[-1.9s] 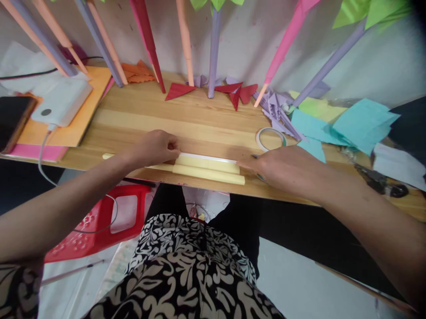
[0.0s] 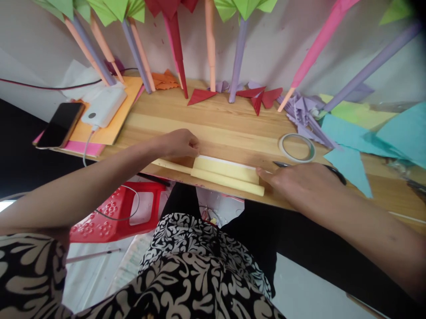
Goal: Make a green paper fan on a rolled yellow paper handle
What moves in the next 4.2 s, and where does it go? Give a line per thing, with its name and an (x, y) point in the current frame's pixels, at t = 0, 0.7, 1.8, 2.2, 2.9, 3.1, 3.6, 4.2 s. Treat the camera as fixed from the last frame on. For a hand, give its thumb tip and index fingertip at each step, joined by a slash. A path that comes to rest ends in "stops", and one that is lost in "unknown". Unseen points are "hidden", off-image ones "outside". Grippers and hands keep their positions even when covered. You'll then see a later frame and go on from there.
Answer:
rolled yellow paper handle: (205, 174) (209, 179) (200, 183) stops
white double-sided tape roll: hidden hidden (298, 182) (278, 158) (279, 148) (278, 147) (290, 142) (297, 143)
large black-handled scissors: (319, 168) (319, 168) (309, 173) (306, 175) (294, 207) (287, 207) (276, 197) (267, 192)
left hand: (196, 154)/(190, 156) (193, 156)/(187, 155) (272, 180)/(278, 172) (265, 154)/(264, 162) (265, 152)/(266, 159) (266, 152)/(266, 158) (277, 148)/(275, 155) (286, 147)/(279, 155)
right hand: (283, 179)/(261, 170) (278, 179)/(263, 174) (300, 177)/(289, 147) (323, 187)/(312, 173) (294, 216)/(288, 194) (285, 218)/(286, 197) (273, 207)/(273, 188) (265, 196)/(268, 181)

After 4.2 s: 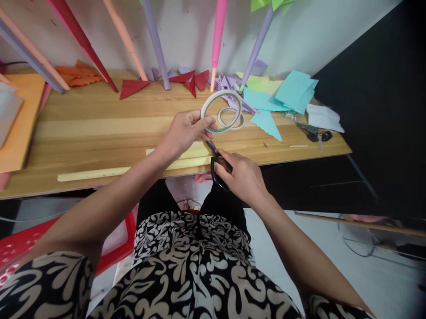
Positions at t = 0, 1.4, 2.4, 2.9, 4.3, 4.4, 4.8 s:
rolled yellow paper handle: (140, 169) (140, 169) (140, 169) (140, 169) (159, 159) (155, 162) (141, 161)
white double-sided tape roll: (222, 111) (220, 107) (219, 101) (220, 90) (240, 143) (237, 135) (236, 134)
large black-handled scissors: (218, 159) (214, 155) (213, 155) (232, 152) (265, 124) stops
left hand: (216, 117)/(214, 125) (215, 111)/(213, 120) (216, 107)/(213, 118) (218, 97)/(221, 108) (163, 163)/(170, 155) (157, 166)/(163, 159) (172, 176)/(178, 169)
right hand: (217, 163)/(217, 151) (214, 162)/(216, 151) (213, 162)/(215, 154) (228, 161)/(233, 147) (244, 155)/(240, 156) (242, 147)/(235, 144) (196, 165)/(187, 156)

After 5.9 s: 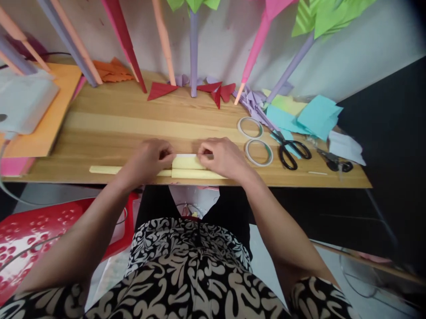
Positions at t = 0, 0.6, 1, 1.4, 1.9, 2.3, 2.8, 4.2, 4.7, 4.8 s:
right hand: (202, 155)/(201, 160) (249, 153)/(247, 156) (185, 157)/(185, 161) (176, 156)/(179, 159) (178, 155)/(180, 159) (178, 156)/(179, 159) (179, 156)/(180, 161) (180, 155)/(179, 161) (183, 155)/(180, 159) (185, 153)/(180, 156)

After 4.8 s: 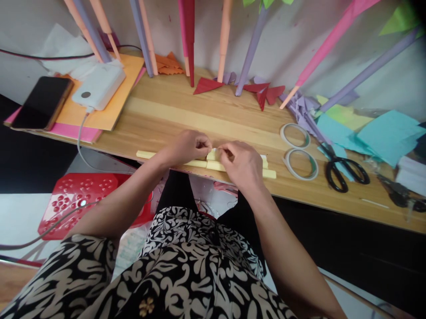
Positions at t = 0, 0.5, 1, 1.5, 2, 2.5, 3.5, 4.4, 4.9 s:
white tape backing strip: hidden hidden hidden hidden hidden hidden hidden (236, 147) (312, 173)
right hand: (224, 150)/(217, 152) (216, 150)/(214, 152) (217, 152)/(214, 154) (219, 150)/(216, 155) (217, 151)/(214, 155) (218, 150)/(214, 155) (216, 152)/(213, 155) (223, 151)/(219, 155) (348, 189)/(348, 193)

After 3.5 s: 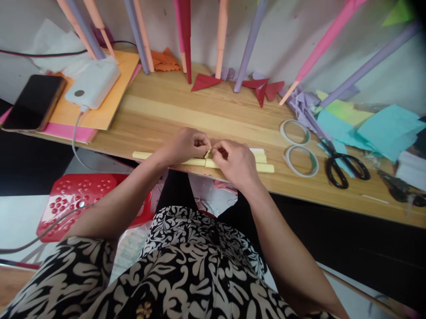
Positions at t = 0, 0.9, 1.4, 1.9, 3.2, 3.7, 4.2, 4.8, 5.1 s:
rolled yellow paper handle: (205, 161) (206, 161) (207, 162) (206, 159) (203, 164) (201, 161) (200, 153) stops
white tape backing strip: hidden (235, 145) (313, 170) hidden hidden hidden hidden hidden hidden
left hand: (209, 150)/(208, 152) (208, 148)/(207, 151) (205, 144)/(203, 147) (202, 136)/(210, 130) (204, 162)/(209, 157) (207, 161)/(207, 156) (205, 154)/(207, 148) (206, 154)/(211, 150) (209, 153)/(211, 147)
right hand: (215, 150)/(212, 154) (222, 149)/(218, 153) (349, 186)/(349, 190) unknown

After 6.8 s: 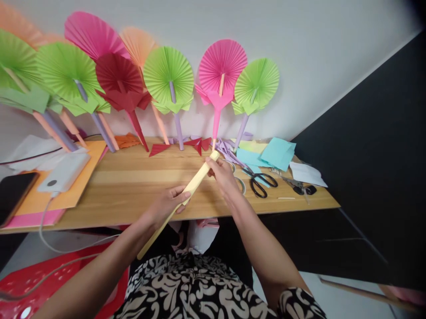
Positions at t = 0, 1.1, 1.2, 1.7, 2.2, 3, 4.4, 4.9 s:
rolled yellow paper handle: (185, 196) (170, 175) (171, 177) (173, 177) (181, 167) (169, 197) (159, 164) (162, 161)
left hand: (193, 193)/(187, 201) (159, 132)/(162, 130) (153, 123)/(156, 122) (162, 108)/(166, 114) (192, 147)/(191, 143) (139, 133)/(160, 131) (157, 159)/(162, 158) (159, 168)/(171, 160)
right hand: (206, 155)/(205, 163) (185, 204)/(178, 203) (185, 208)/(180, 208) (186, 210)/(181, 205) (190, 199)/(190, 208) (187, 222)/(184, 235) (163, 188)/(162, 201) (159, 185)/(161, 194)

